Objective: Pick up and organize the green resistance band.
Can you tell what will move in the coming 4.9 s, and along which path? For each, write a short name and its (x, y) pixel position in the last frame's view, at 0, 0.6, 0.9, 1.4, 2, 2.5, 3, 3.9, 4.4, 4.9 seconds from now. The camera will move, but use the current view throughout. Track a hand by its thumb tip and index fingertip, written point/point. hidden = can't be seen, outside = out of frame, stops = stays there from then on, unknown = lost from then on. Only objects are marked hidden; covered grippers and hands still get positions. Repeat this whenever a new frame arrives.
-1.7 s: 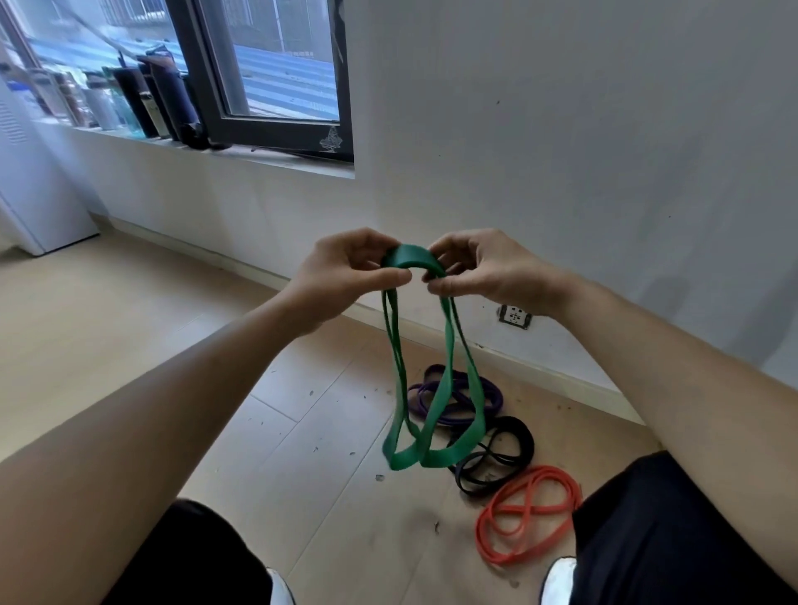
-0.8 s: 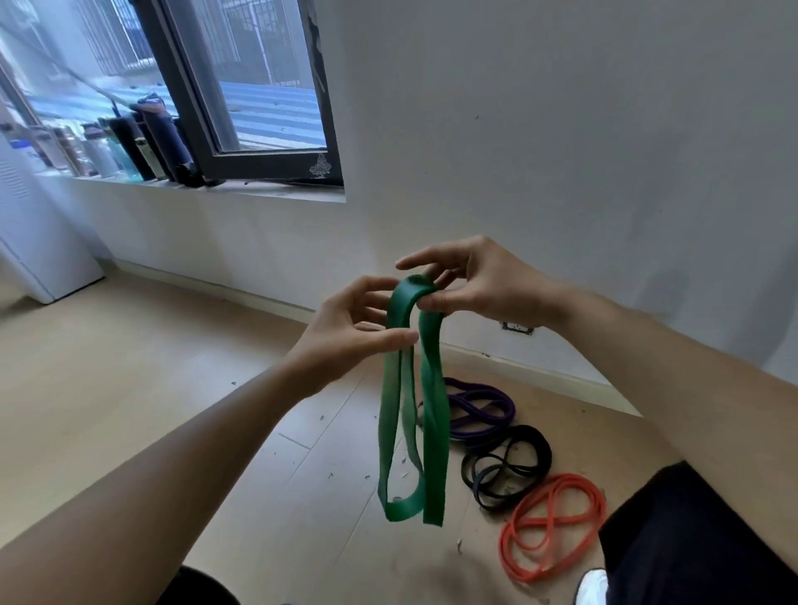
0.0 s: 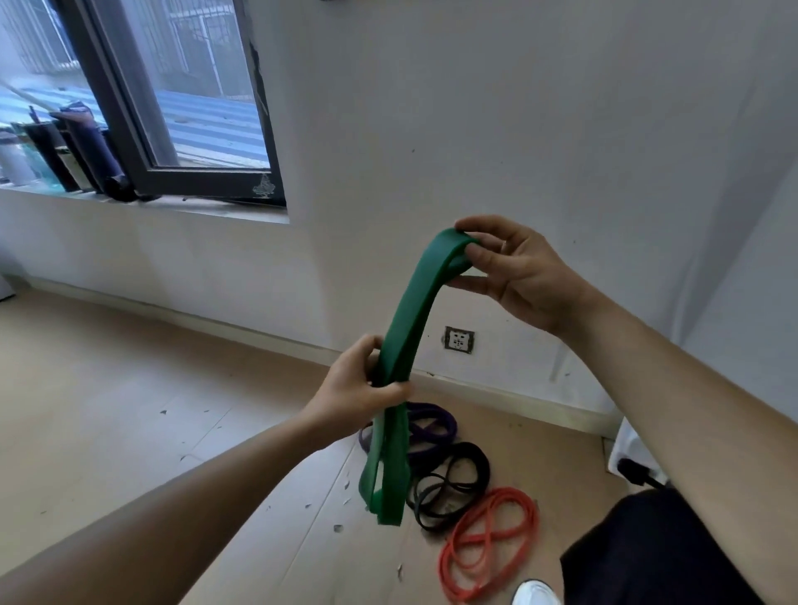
green resistance band: (397, 362) (335, 391) (317, 405) (362, 393) (361, 383) (368, 332) (345, 360) (348, 392) (349, 399) (353, 393)
left hand: (411, 388)/(400, 358) (380, 357)/(376, 343) (358, 375)/(355, 355) (362, 403)/(353, 378) (385, 364)/(378, 335) (374, 350)/(373, 322) (355, 381)/(353, 341) (359, 418)/(354, 376) (362, 419)/(362, 380) (360, 410)/(362, 387)
right hand: (469, 252)/(456, 232) (435, 352)/(414, 300) (365, 372)/(354, 352) (375, 365)/(360, 343) (385, 311)/(372, 289) (430, 346)/(414, 326) (367, 361)/(350, 336) (374, 396)/(353, 364) (372, 387)/(350, 356) (378, 399)/(348, 355)

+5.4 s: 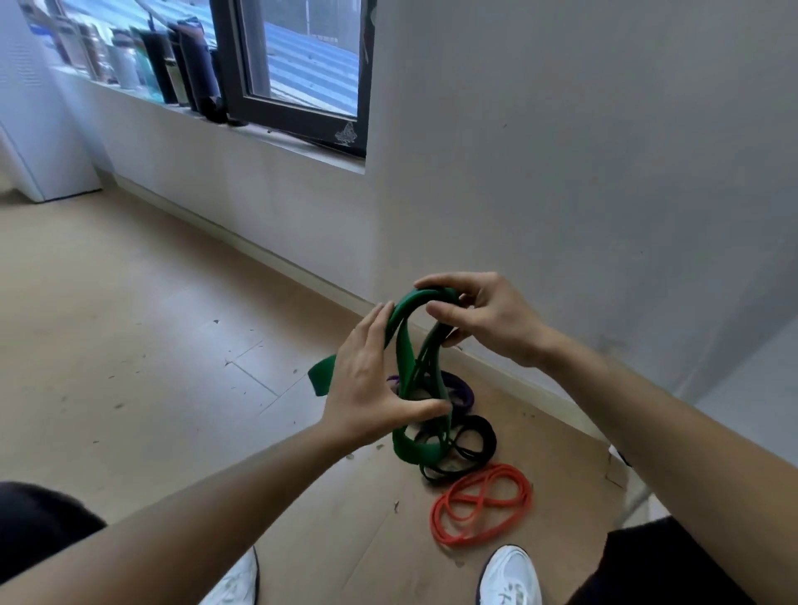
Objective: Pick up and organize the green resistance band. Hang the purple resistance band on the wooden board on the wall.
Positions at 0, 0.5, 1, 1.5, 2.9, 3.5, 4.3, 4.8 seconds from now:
green resistance band: (407, 362) (408, 381) (379, 453) (366, 516) (363, 510) stops
purple resistance band: (454, 393) (454, 393) (454, 393) (454, 393) (419, 341) (432, 300) (531, 245) outside
left hand: (448, 403)/(392, 302) (402, 400)/(393, 373) (355, 466)/(362, 451) (363, 557)/(368, 504) (405, 427)/(404, 405) (429, 313)/(415, 282) (548, 186)/(530, 202) outside
right hand: (433, 306)/(420, 285) (449, 346)/(438, 332) (410, 456)/(410, 445) (408, 524)/(412, 515) (459, 387)/(461, 383) (443, 298)/(443, 282) (538, 255)/(535, 236) outside

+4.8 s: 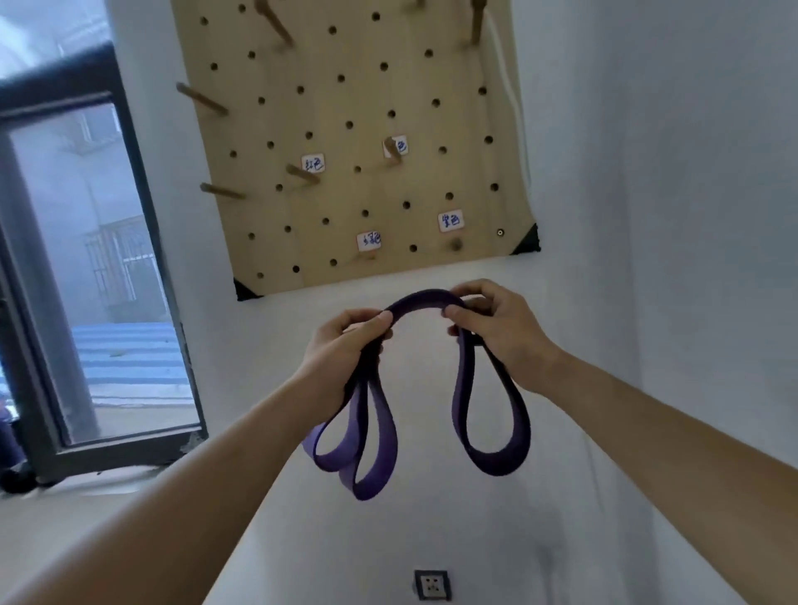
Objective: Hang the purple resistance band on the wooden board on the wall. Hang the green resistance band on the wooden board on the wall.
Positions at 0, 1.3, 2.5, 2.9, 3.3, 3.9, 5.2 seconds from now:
green resistance band: outside outside outside outside outside outside (333, 488)
purple resistance band: (418, 302) (456, 303) hidden hidden hidden hidden (438, 306)
left hand: (386, 316)/(387, 321) (424, 267)/(428, 258) outside outside outside outside (306, 415)/(306, 420)
right hand: (448, 312)/(450, 299) (484, 278)/(475, 258) outside outside outside outside (343, 495)/(343, 481)

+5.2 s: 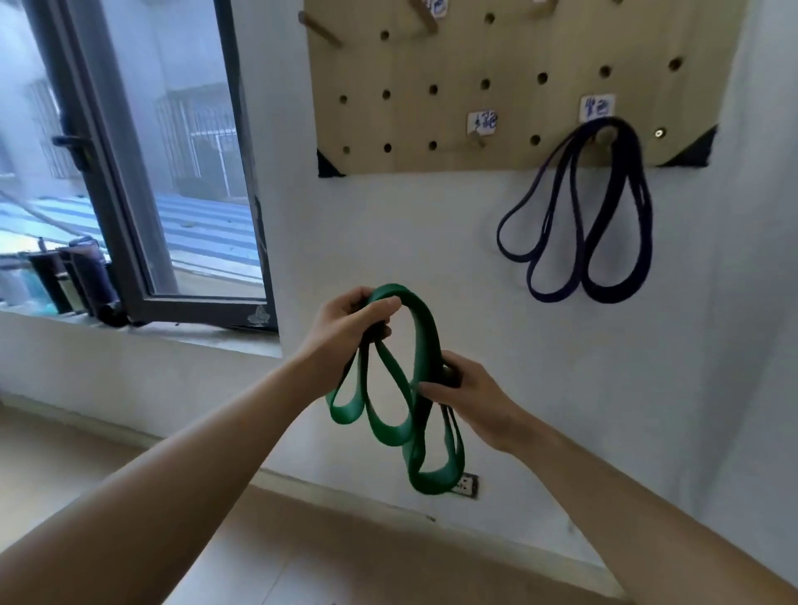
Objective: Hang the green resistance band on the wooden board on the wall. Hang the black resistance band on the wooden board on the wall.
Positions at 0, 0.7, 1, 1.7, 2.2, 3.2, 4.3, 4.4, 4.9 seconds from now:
green resistance band: (418, 380) (454, 131) (469, 108) (467, 213) stops
left hand: (396, 303)/(395, 308) (408, 117)/(410, 132) (423, 122)/(431, 137) (450, 184)/(446, 177) (427, 281)/(436, 273) outside outside outside/(395, 604) outside/(400, 603)
right hand: (419, 389)/(418, 376) (487, 152)/(484, 128) (520, 123)/(517, 103) (499, 178)/(497, 143) (476, 269)/(476, 254) outside outside outside outside

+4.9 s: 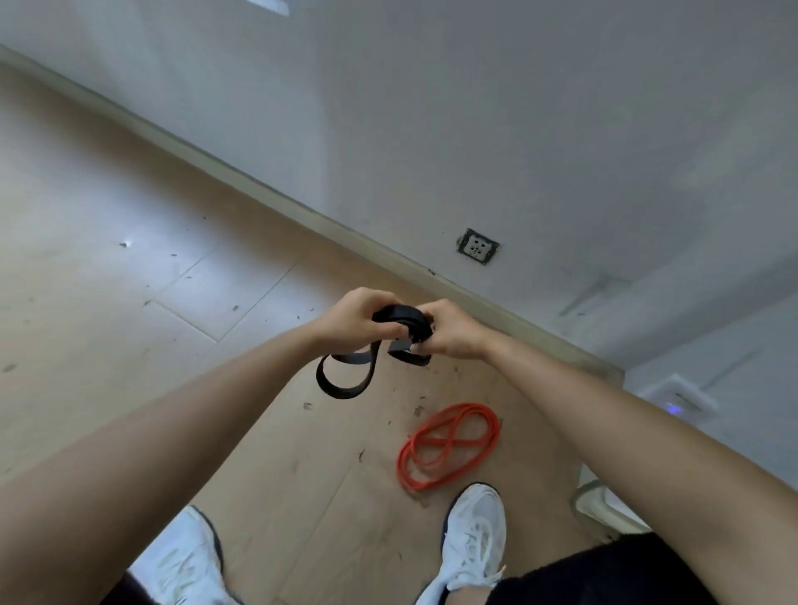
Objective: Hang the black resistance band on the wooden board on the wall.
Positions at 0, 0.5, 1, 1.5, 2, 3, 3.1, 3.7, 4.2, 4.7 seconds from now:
black resistance band: (380, 343) (416, 288) (567, 194) outside hidden hidden hidden hidden hidden hidden
left hand: (402, 329)/(401, 326) (370, 292)/(397, 287) (517, 174)/(544, 133) outside unknown
right hand: (413, 351)/(410, 338) (456, 301)/(458, 298) (622, 95)/(617, 102) outside unknown

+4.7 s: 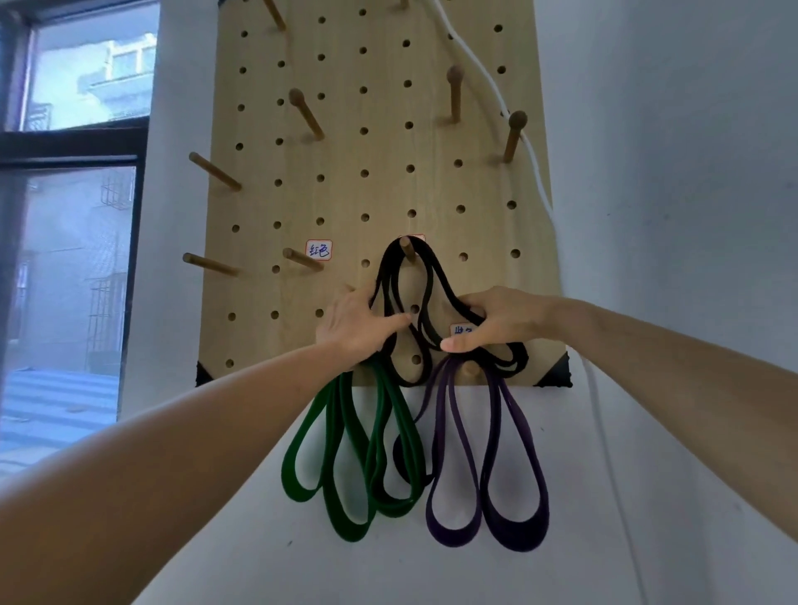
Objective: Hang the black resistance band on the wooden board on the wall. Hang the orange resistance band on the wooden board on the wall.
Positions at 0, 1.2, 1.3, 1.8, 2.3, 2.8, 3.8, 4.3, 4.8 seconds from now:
black resistance band: (430, 312) (407, 320) (406, 320) (414, 316) (416, 318) (408, 327) hidden hidden hidden
left hand: (410, 311)/(387, 289) (365, 309)/(375, 313) (360, 300)/(360, 298) (388, 286)/(385, 277) (386, 295)/(382, 283) (341, 502)/(349, 494) unknown
right hand: (442, 347)/(449, 325) (420, 312)/(431, 291) (418, 316)/(433, 276) (433, 278)/(425, 234) (426, 299)/(441, 274) (380, 480)/(388, 466) outside outside outside

